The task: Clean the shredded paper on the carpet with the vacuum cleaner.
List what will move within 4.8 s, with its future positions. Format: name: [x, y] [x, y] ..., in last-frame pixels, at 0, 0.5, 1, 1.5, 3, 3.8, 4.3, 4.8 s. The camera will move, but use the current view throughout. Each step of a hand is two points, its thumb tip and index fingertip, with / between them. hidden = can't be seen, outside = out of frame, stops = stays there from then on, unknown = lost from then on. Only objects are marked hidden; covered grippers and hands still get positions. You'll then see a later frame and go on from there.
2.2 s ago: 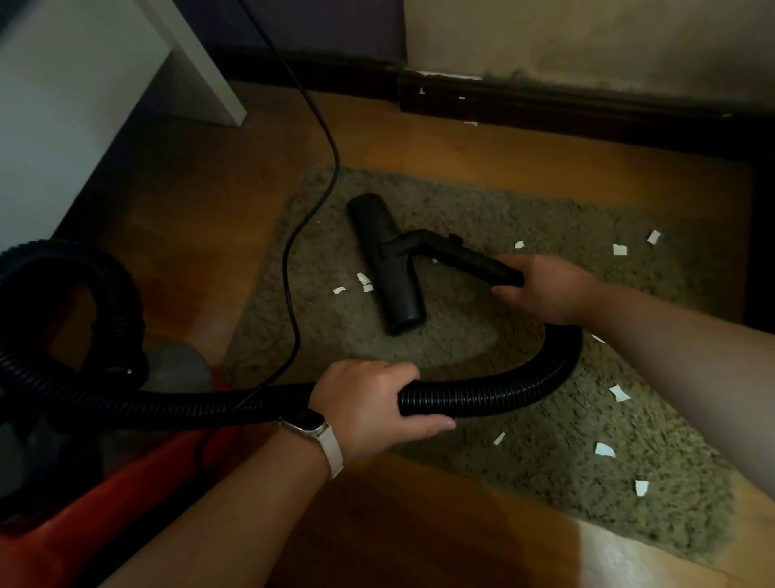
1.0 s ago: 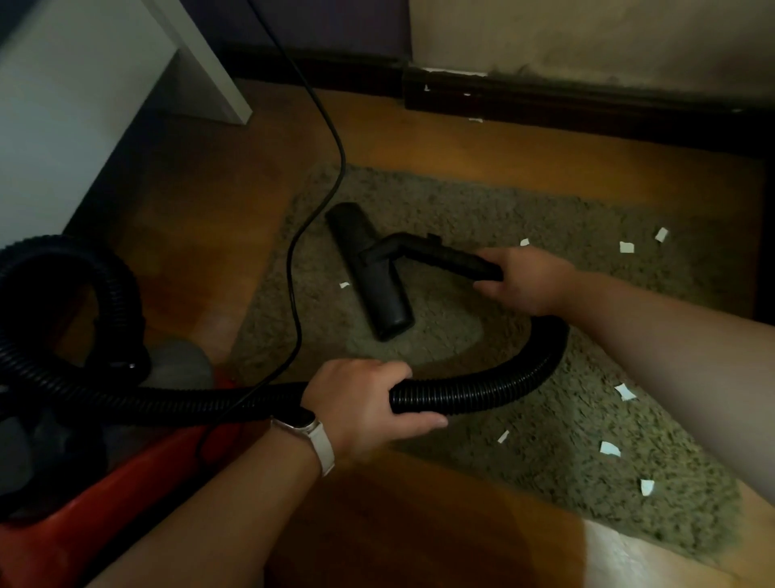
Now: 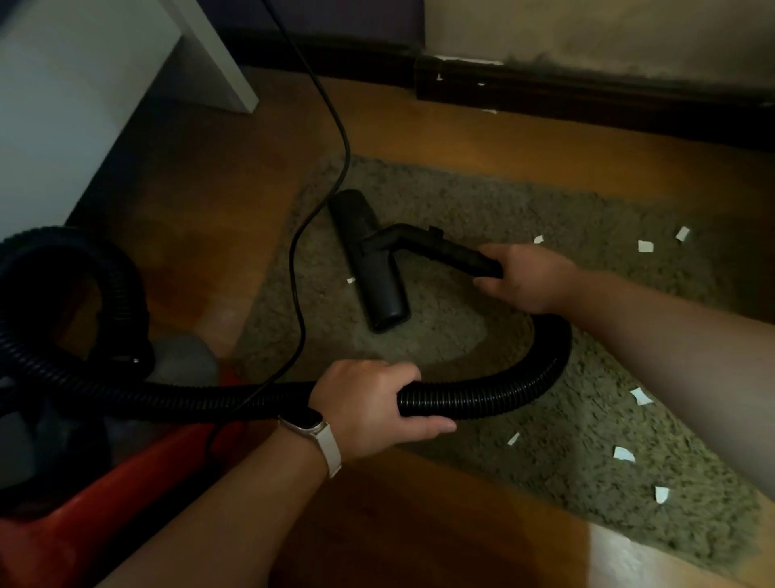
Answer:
black vacuum cleaner hose with floor nozzle: [401, 235] [359, 277] [431, 235] [473, 229] [398, 243] [381, 240] [376, 243] [368, 258]
left hand: [453, 424]/[417, 396] [433, 441]/[396, 413] [469, 430]/[425, 393] [491, 426]/[445, 390] [455, 441]/[415, 409] [449, 434]/[408, 402] [441, 438]/[403, 408] [443, 437]/[405, 404]
right hand: [475, 278]/[475, 266] [443, 306]/[442, 292] [509, 288]/[507, 274] [538, 286]/[533, 271] [472, 284]/[471, 276] [458, 282]/[459, 273] [449, 284]/[448, 274] [446, 295]/[441, 283]

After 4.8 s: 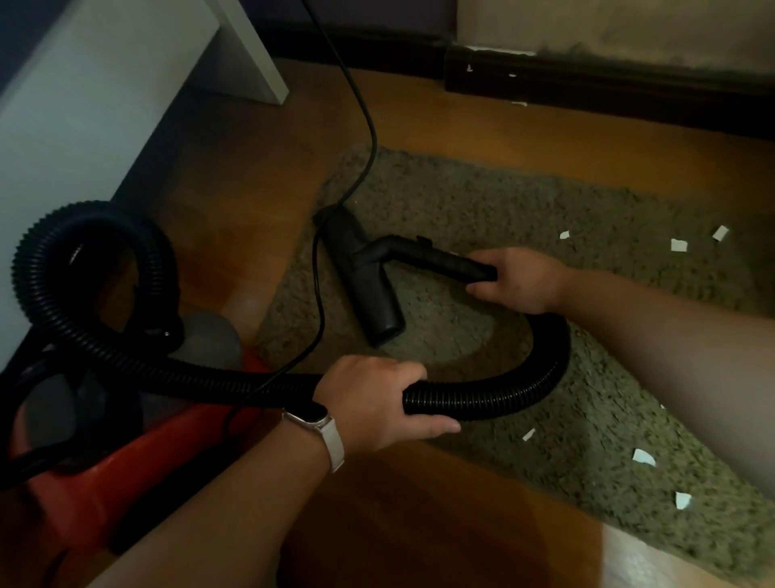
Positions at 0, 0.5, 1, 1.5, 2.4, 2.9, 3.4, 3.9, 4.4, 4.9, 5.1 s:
black vacuum cleaner hose with floor nozzle: [390, 246] [406, 252] [387, 275] [391, 273] [380, 232] [326, 251] [339, 253] [380, 229] [389, 224] [374, 230] [365, 245]
left hand: [458, 424]/[421, 391] [461, 418]/[421, 390] [464, 428]/[425, 401] [467, 424]/[429, 397] [454, 404]/[417, 380] [430, 404]/[396, 380] [414, 393]/[383, 372] [441, 393]/[401, 368] [440, 401]/[404, 375] [413, 395]/[381, 370] [412, 397]/[378, 376]
right hand: [467, 287]/[462, 275] [483, 297]/[476, 285] [474, 309]/[468, 293] [475, 303]/[482, 286] [456, 269]/[462, 255] [407, 276]/[409, 257] [419, 273]/[423, 257] [462, 261]/[464, 248] [465, 262]/[469, 251] [442, 271]/[448, 256] [438, 281]/[441, 264]

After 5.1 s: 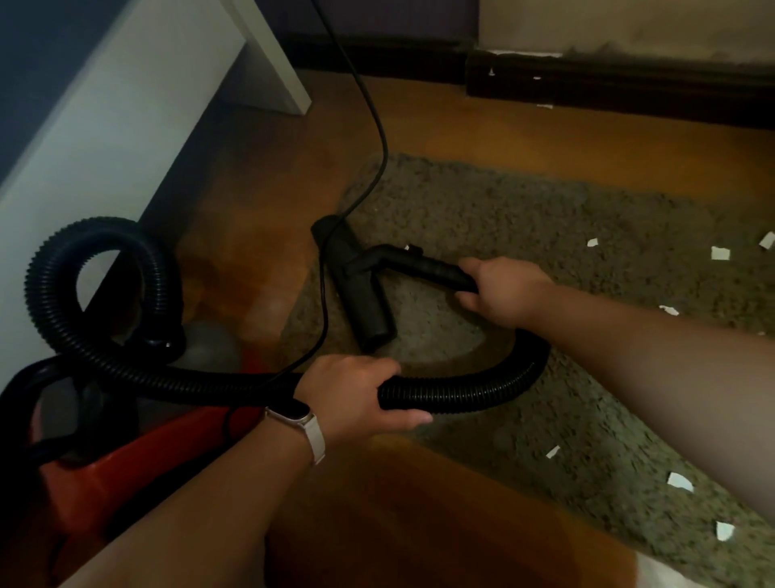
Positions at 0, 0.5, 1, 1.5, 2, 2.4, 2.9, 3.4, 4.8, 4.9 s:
black vacuum cleaner hose with floor nozzle: [383, 255] [357, 275] [403, 219] [384, 222] [366, 241] [416, 217] [450, 221] [459, 211] [471, 188] [475, 189]
left hand: [429, 412]/[395, 388] [421, 418]/[388, 395] [441, 384]/[409, 359] [427, 387]/[394, 369] [417, 386]/[382, 370] [439, 382]/[409, 357] [467, 390]/[432, 361] stops
right hand: [457, 290]/[461, 273] [437, 297]/[443, 280] [480, 258]/[486, 246] [459, 258]/[464, 249] [444, 269]/[448, 258] [495, 259]/[496, 245] [526, 269]/[527, 250] [537, 262]/[535, 243] [543, 249]/[547, 234] [542, 249]/[546, 231]

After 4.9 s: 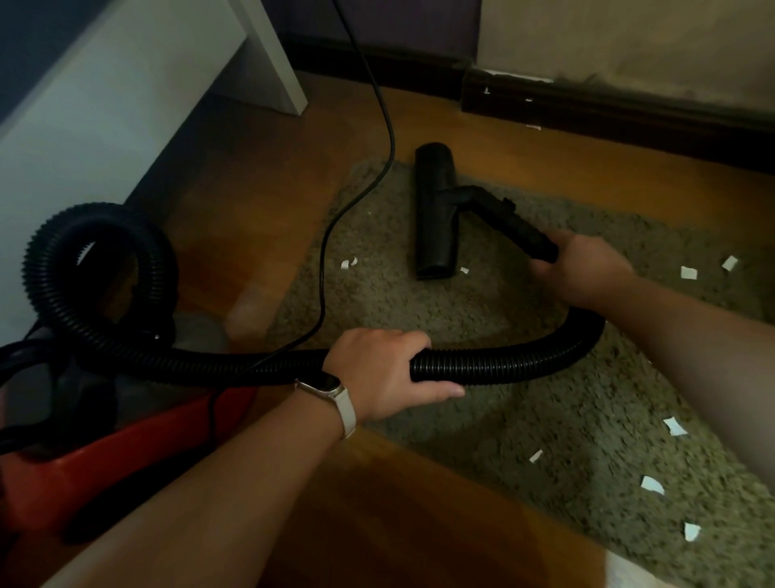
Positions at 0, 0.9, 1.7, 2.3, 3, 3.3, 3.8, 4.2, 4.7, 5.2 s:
black vacuum cleaner hose with floor nozzle: [473, 198] [363, 242] [358, 256] [406, 220] [360, 244] [359, 251] [362, 256] [370, 260] [369, 250] [331, 262]
left hand: [463, 388]/[425, 360] [409, 404]/[378, 379] [413, 403]/[383, 378] [432, 387]/[397, 366] [409, 408]/[381, 382] [365, 430]/[342, 400] [278, 382]/[295, 353] [291, 381]/[302, 351] [286, 389]/[299, 356] [269, 402]/[285, 367]
right hand: [531, 259]/[535, 243] [435, 279]/[436, 265] [437, 283]/[438, 271] [481, 261]/[487, 251] [434, 278]/[438, 264] [430, 295]/[436, 280] [417, 339]/[425, 327] [415, 350]/[422, 332] [407, 342]/[418, 323] [392, 346]/[406, 312]

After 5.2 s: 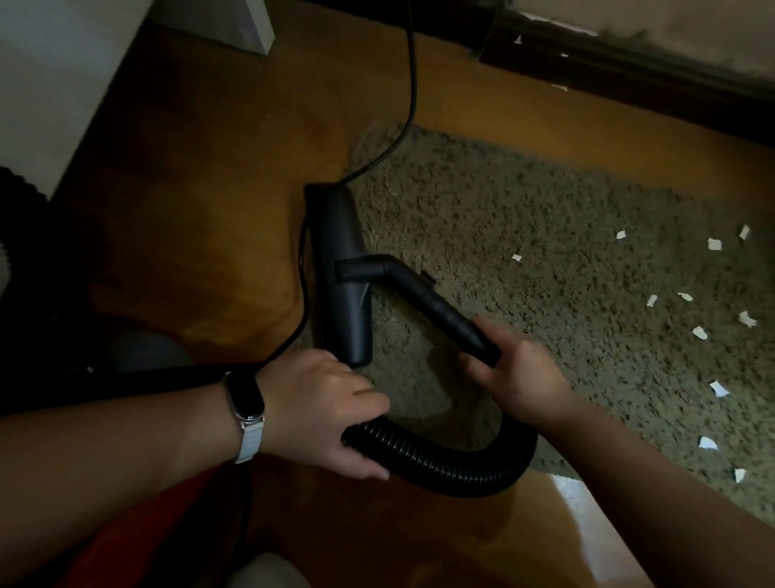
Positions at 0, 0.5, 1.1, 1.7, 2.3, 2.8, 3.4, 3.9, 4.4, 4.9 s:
black vacuum cleaner hose with floor nozzle: [387, 268] [435, 257] [454, 264] [426, 285] [446, 276] [382, 285] [449, 275] [351, 279] [379, 278] [438, 267]
left hand: [386, 473]/[372, 414] [380, 465]/[367, 408] [381, 473]/[371, 413] [375, 486]/[370, 423] [376, 490]/[367, 429] [366, 495]/[361, 433] [389, 481]/[381, 425] [350, 481]/[341, 426] [358, 471]/[352, 417] [390, 472]/[377, 416]
right hand: [464, 356]/[467, 314] [487, 364]/[502, 324] [506, 375]/[517, 333] [483, 392]/[489, 348] [488, 387]/[498, 346] [458, 372]/[464, 325] [506, 382]/[516, 337] [439, 356]/[439, 308] [466, 354]/[469, 302] [514, 356]/[521, 306]

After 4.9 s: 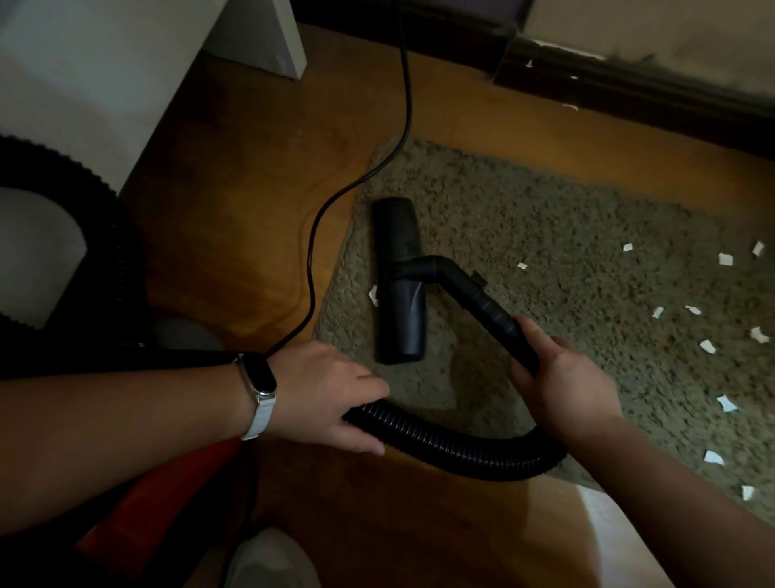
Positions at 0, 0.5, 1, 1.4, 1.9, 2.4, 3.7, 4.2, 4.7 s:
black vacuum cleaner hose with floor nozzle: [441, 269] [426, 265] [438, 274] [498, 262] [455, 268] [487, 266] [434, 266] [537, 197] [597, 255]
left hand: [386, 449]/[378, 401] [389, 459]/[386, 407] [396, 453]/[391, 403] [423, 449]/[414, 401] [411, 455]/[405, 407] [454, 438]/[424, 395] [480, 441]/[434, 398] [539, 405]/[480, 367] [597, 440]/[539, 391]
right hand: [512, 357]/[521, 310] [501, 355]/[505, 304] [514, 352]/[517, 305] [553, 363]/[561, 318] [523, 355]/[529, 308] [543, 352]/[550, 311] [507, 327]/[504, 284] [597, 287]/[599, 247] [648, 348]/[652, 305]

